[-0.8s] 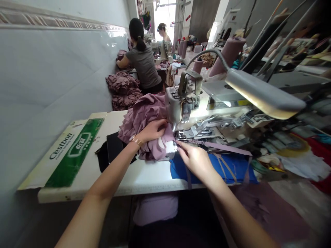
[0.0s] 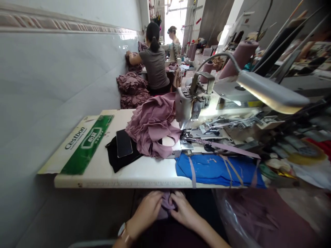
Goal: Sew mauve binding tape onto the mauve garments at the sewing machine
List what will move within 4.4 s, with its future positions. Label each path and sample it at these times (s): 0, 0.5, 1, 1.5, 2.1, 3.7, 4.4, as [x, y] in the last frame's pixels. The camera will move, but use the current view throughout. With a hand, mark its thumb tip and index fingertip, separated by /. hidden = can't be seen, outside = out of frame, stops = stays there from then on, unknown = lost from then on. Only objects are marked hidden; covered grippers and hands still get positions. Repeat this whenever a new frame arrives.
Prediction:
mauve garment: [165, 205] [165, 207] [168, 217] [182, 190] [182, 178] [176, 188] [180, 187]
left hand: [161, 201]/[168, 198] [163, 201]/[164, 200] [165, 177]/[179, 193] [184, 153]/[192, 154] [179, 153]/[187, 147] [164, 188]/[165, 175] [171, 203]/[170, 191]
right hand: [173, 211]/[170, 207] [169, 208]/[171, 203] [183, 197]/[184, 196] [186, 170]/[185, 160] [183, 167]/[180, 169] [205, 221]/[208, 231] [235, 242]/[214, 233]

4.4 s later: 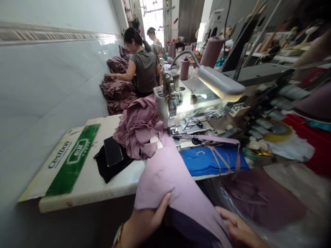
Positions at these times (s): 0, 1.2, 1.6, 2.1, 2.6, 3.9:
mauve garment: [171, 185] [164, 159] [160, 152] [161, 153] [163, 150] [140, 127]
left hand: [164, 202]/[162, 190] [161, 133]/[157, 124] [153, 128]/[151, 130] [150, 152]/[151, 159] [153, 132]/[154, 135] [122, 117]/[121, 107]
right hand: [225, 226]/[208, 221] [182, 165]/[184, 170] [175, 153]/[176, 157] [177, 160]/[178, 158] [183, 170]/[180, 169] [172, 151]/[168, 150]

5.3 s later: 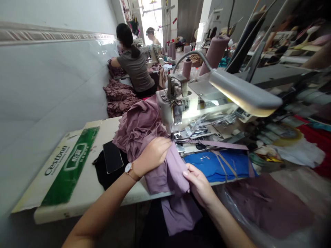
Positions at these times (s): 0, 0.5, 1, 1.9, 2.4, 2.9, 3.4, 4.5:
mauve garment: [167, 169] [168, 186] [170, 193] [172, 202] [172, 188] [168, 171] [164, 166] [154, 143]
left hand: [168, 148]/[174, 143] [143, 177]/[141, 184] [158, 180]/[165, 184] [164, 184]/[163, 182] [166, 180]/[166, 183] [160, 147]/[156, 156] [160, 137]/[158, 125] [156, 112]/[159, 102]
right hand: [183, 170]/[185, 174] [184, 199]/[180, 206] [181, 194]/[175, 189] [203, 247]/[200, 241] [208, 225]/[213, 227] [196, 206]/[198, 209] [189, 191]/[189, 188] [177, 160]/[176, 159]

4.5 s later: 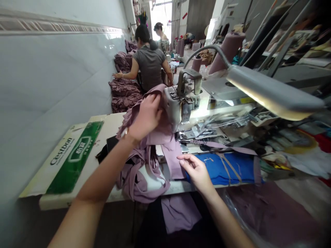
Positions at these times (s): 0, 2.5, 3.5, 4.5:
mauve garment: [158, 141] [137, 143] stops
mauve garment: [180, 213] [186, 230] [172, 190] [181, 184]
left hand: [162, 110]/[165, 100] [178, 208]/[174, 203] [184, 165]/[187, 158] [172, 161]/[173, 153]
right hand: [181, 160]/[178, 159] [192, 195]/[182, 195] [191, 190]/[189, 169] [191, 177]/[193, 177]

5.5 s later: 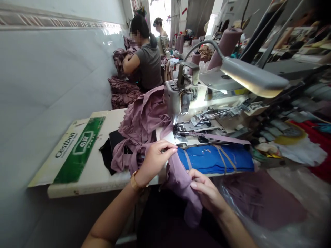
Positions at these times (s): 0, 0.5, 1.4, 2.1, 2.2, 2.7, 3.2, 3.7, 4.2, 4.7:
mauve garment: [181, 180] [178, 173] [181, 170] [181, 169] [181, 167] [181, 169] [173, 169] [173, 159] [167, 150] [164, 143]
left hand: [175, 149]/[178, 149] [178, 142]/[184, 139] [170, 145]/[182, 140] [167, 135]/[176, 134] [166, 136]/[175, 133] [173, 176]/[182, 178] [164, 164]/[162, 174] [166, 140]/[165, 138] [159, 121]/[161, 115] [161, 116]/[161, 111]
right hand: [190, 183]/[188, 181] [176, 157]/[173, 160] [191, 177]/[187, 177] [189, 169]/[190, 172] [189, 167]/[191, 170] [196, 175]/[192, 175] [194, 207]/[190, 210] [191, 191]/[193, 194] [186, 172]/[188, 177] [183, 154]/[182, 147]

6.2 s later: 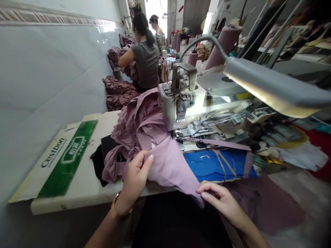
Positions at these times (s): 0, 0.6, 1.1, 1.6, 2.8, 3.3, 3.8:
mauve garment: [168, 162] [160, 151] [151, 128] [138, 133] [161, 173] [165, 188] [163, 197]
left hand: [152, 158]/[153, 160] [148, 123]/[149, 125] [145, 97]/[146, 99] [117, 137]/[116, 123] [164, 146]/[173, 141] [146, 175]/[145, 178] [160, 187]/[176, 216]
right hand: [201, 193]/[198, 193] [188, 169]/[185, 167] [181, 155]/[176, 150] [174, 157]/[171, 155] [180, 172]/[182, 176] [194, 218]/[178, 213] outside/[163, 246]

